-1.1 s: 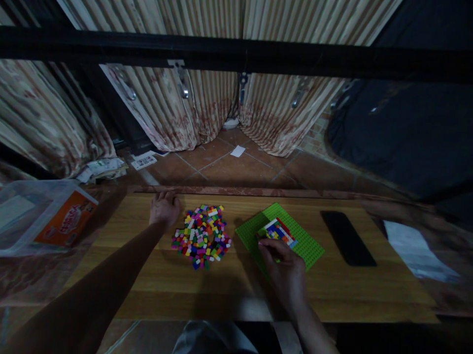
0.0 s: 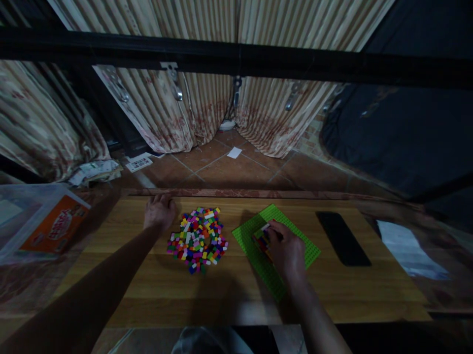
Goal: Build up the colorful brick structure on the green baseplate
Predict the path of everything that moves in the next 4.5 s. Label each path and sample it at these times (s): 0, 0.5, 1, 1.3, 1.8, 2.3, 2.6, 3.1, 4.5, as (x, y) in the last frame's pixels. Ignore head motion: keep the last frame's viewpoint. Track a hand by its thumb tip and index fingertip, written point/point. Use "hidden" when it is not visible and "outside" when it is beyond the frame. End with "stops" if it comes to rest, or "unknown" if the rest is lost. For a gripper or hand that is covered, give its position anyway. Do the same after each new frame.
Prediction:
small pink brick: hidden hidden hidden (224, 247) (224, 247) (223, 250) (247, 245) (277, 231) (267, 229)
right hand: (271, 229)/(266, 224) (271, 229)/(266, 225) (272, 229)/(266, 224) (279, 241)/(275, 237) (232, 250)/(223, 249) (231, 247)/(225, 253) (249, 247)/(246, 247) (277, 233)/(275, 231) (274, 230)/(265, 227)

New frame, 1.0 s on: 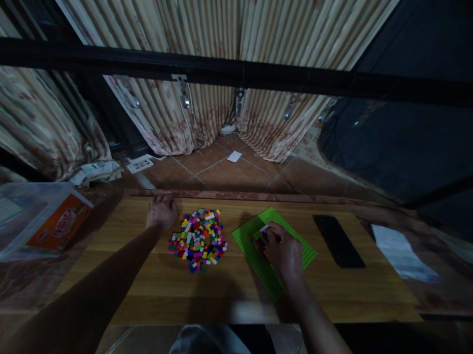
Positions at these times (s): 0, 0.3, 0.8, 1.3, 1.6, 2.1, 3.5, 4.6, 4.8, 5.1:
small pink brick: hidden (225, 247) (225, 247) (224, 249) (247, 244) (275, 232) (266, 230) stops
right hand: (271, 230)/(265, 225) (277, 242)/(273, 238) (232, 250)/(223, 249) (231, 248)/(225, 253) (248, 247)/(245, 247) (276, 234)/(274, 233) (273, 231)/(264, 228) stops

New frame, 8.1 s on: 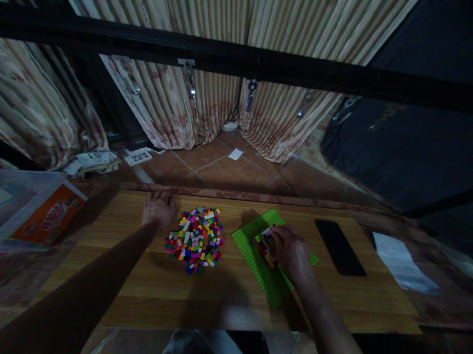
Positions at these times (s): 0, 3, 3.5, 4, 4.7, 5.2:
right hand: (275, 231)/(268, 232) (280, 233)/(279, 228) (277, 233)/(278, 229) (285, 234)/(287, 230) (224, 259)/(215, 255) (224, 257)/(216, 260)

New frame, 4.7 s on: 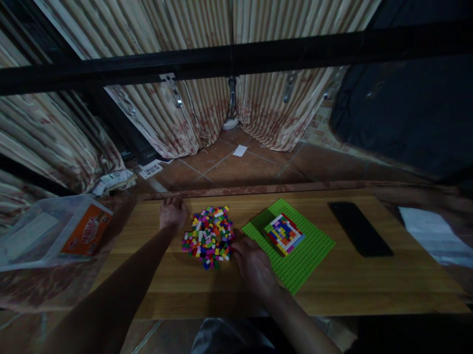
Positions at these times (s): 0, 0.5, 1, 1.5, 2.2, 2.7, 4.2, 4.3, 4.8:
small red brick: hidden (232, 249) (246, 253) (293, 232) (290, 222) (291, 221) hidden hidden hidden
right hand: (237, 252)/(228, 249) (237, 250)/(230, 254) (249, 257)/(241, 254) (297, 237)/(292, 234) (292, 223)/(290, 223) (290, 223)/(293, 218) (233, 256)/(227, 252) (238, 254)/(231, 253) (222, 262)/(216, 259)

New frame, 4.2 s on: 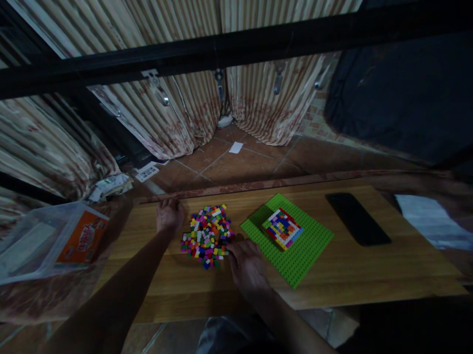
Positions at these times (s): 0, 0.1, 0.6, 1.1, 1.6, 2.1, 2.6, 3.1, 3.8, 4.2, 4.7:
right hand: (232, 254)/(226, 251) (238, 252)/(231, 252) (222, 260)/(216, 258) (229, 259)/(225, 261) (229, 259)/(226, 261) (230, 258)/(228, 264) (236, 257)/(232, 255) (231, 255)/(228, 257) (231, 258)/(226, 260) (231, 258)/(224, 253) (231, 256)/(225, 255)

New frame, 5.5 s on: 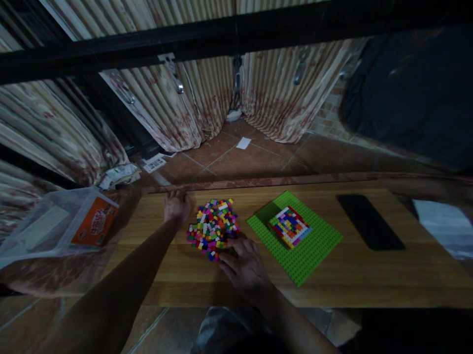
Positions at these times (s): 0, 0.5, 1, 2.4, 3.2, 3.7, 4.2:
green and yellow brick piece: hidden hidden hidden hidden (223, 258) (251, 258) (275, 285)
left hand: (186, 196)/(187, 193) (186, 196)/(188, 193) (186, 196)/(188, 194) (186, 196)/(187, 193) (186, 196)/(187, 192) (179, 192)/(179, 189) (262, 276)/(256, 258)
right hand: (221, 263)/(218, 258) (235, 262)/(230, 257) (229, 258)/(227, 259) (229, 249)/(224, 248) (228, 259)/(224, 259) (255, 256)/(248, 251) (282, 287)/(274, 284)

